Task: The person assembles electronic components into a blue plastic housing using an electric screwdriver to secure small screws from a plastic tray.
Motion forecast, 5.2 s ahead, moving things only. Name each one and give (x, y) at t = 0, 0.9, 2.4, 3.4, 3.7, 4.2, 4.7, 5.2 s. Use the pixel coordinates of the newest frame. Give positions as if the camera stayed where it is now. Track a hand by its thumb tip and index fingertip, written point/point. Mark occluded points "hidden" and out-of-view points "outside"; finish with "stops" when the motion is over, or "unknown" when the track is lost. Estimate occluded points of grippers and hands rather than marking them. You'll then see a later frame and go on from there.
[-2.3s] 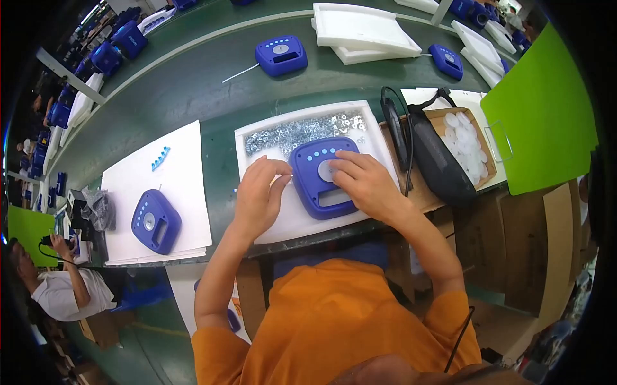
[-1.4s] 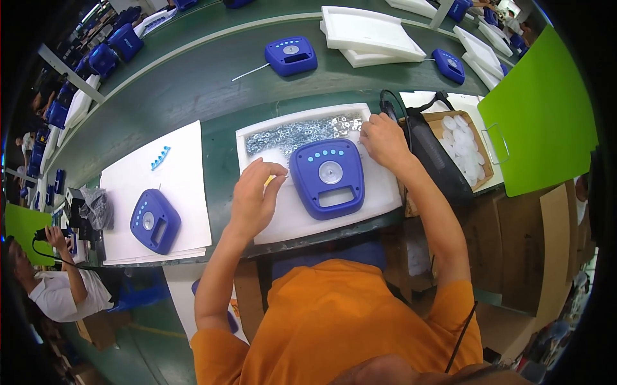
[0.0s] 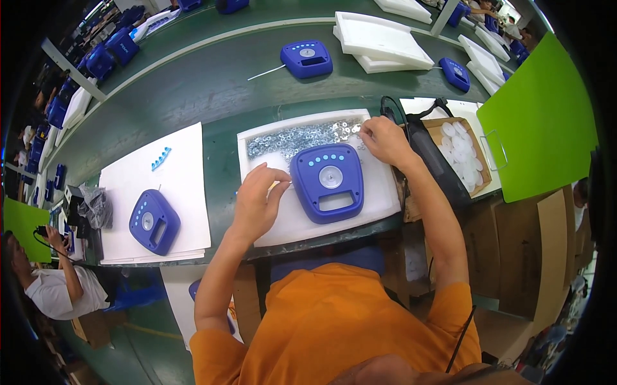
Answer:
small metal washer: (360, 132) (358, 134) (356, 183) (332, 179) (331, 183) stops
left hand: (285, 183)/(286, 180) (277, 185)/(280, 183) (323, 184)/(328, 179) (325, 202)/(324, 182) (325, 199)/(324, 176) unknown
right hand: (362, 135)/(364, 135) (359, 139)/(364, 138) (360, 187)/(362, 180) (338, 206)/(339, 187) (330, 218)/(337, 196) stops

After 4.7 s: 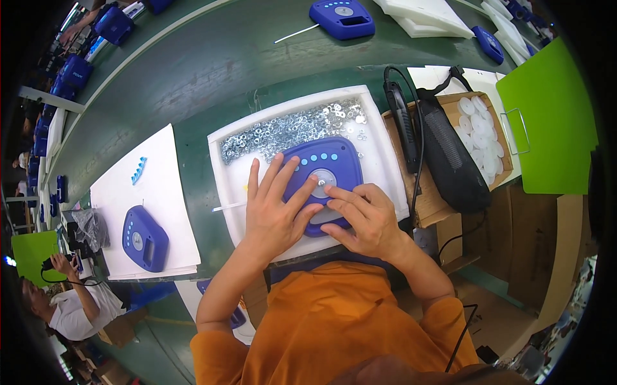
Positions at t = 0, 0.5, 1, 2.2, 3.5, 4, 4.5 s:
black electric screwdriver: (402, 123) (402, 123) (401, 115) (363, 151) (344, 143) (340, 154) (410, 115)
right hand: (325, 228)/(333, 203) (326, 225)/(333, 202) (393, 127)/(407, 111) (316, 148)/(333, 132) (290, 162)/(309, 152) (307, 179)/(309, 136) (391, 104)/(415, 97)

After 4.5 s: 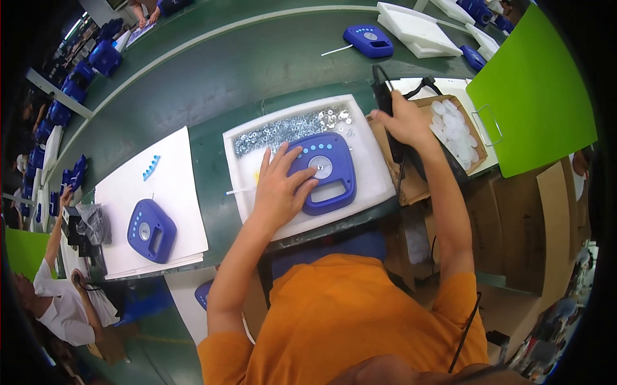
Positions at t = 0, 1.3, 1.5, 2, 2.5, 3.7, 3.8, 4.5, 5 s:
blue plastic housing: (321, 172) (238, 63) (254, 55) stops
left hand: (314, 183)/(314, 171) (250, 90)/(240, 74) (259, 83)/(257, 72) (308, 95)/(305, 92) (335, 193)/(336, 166) (268, 206)/(293, 148) (272, 194)/(290, 141) (269, 166)/(275, 127) (250, 176)/(257, 121)
right hand: (372, 109)/(391, 103) (331, 138)/(336, 140) (331, 142)/(335, 146) (350, 135)/(349, 132) (350, 138)/(349, 134) (337, 147)/(339, 146) (336, 149)/(338, 149) (329, 162)/(332, 163) (336, 152)/(339, 154)

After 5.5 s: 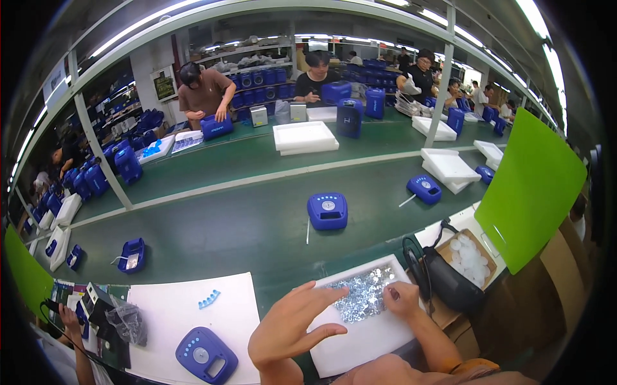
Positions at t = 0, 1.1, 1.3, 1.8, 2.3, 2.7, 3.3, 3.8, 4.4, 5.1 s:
left hand: (343, 330)/(344, 291) (337, 311)/(340, 275) (336, 309)/(339, 273) (327, 297)/(334, 266) (332, 293)/(340, 266) (332, 291)/(341, 267) (345, 298)/(351, 273) (345, 306)/(344, 275) (359, 296)/(346, 268) (336, 282)/(318, 259)
right hand: (386, 288)/(388, 290) (402, 266)/(401, 269) (404, 265)/(402, 268) (400, 262)/(398, 267) (400, 262)/(398, 267) (400, 262)/(397, 267) (399, 263)/(396, 268) (407, 269)/(402, 272) (425, 266)/(421, 269) (421, 264)/(417, 268)

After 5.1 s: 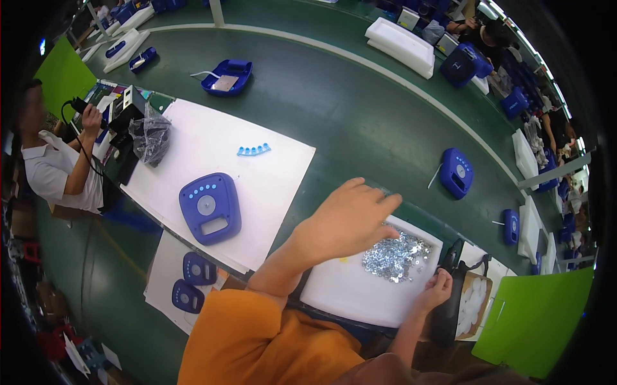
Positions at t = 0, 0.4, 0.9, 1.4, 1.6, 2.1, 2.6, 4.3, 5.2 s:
left hand: (393, 233)/(395, 196) (377, 214)/(376, 180) (372, 237)/(381, 208) (314, 261)/(320, 225) (305, 253)/(318, 227) (304, 248)/(321, 232) (309, 250)/(326, 235) (307, 251)/(313, 226) (299, 249)/(314, 230)
right hand: (444, 271)/(439, 270) (436, 265)/(432, 265) (429, 259)/(424, 260) (429, 258)/(424, 259) (425, 256)/(420, 257) (423, 257)/(419, 258) (454, 305)/(455, 305) (393, 334)/(389, 344) (396, 340)/(401, 341)

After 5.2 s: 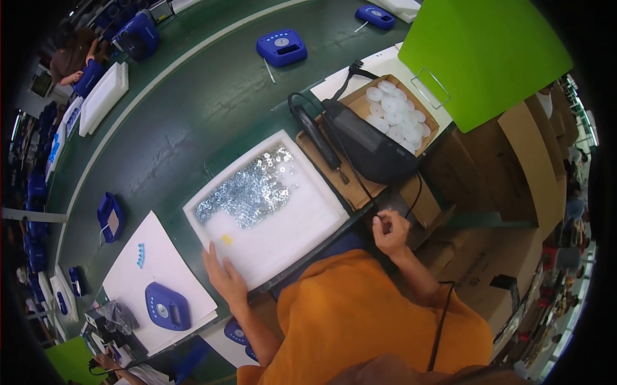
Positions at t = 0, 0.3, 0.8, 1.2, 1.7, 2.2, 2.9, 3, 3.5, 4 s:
blue plastic housing: (110, 217) (110, 217) (110, 217) (112, 212) (115, 210) (235, 290) (262, 216) (265, 214) (269, 221) (269, 221)
left hand: (223, 262)/(211, 243) (225, 260)/(215, 241) (181, 246)/(165, 238) (129, 226)/(122, 218) (120, 208)/(119, 209) (216, 276)/(219, 273) (214, 255)/(219, 242) (218, 254)/(218, 243) (218, 217)/(216, 213) (211, 215)/(214, 212)
right hand: (375, 216)/(379, 213) (356, 196)/(358, 197) (304, 199)/(305, 199) (297, 193)/(299, 193) (297, 192)/(299, 190) (279, 269)/(265, 234) (294, 200)/(295, 188) (292, 198)/(296, 189) (304, 184)/(310, 177) (374, 112)/(376, 111)

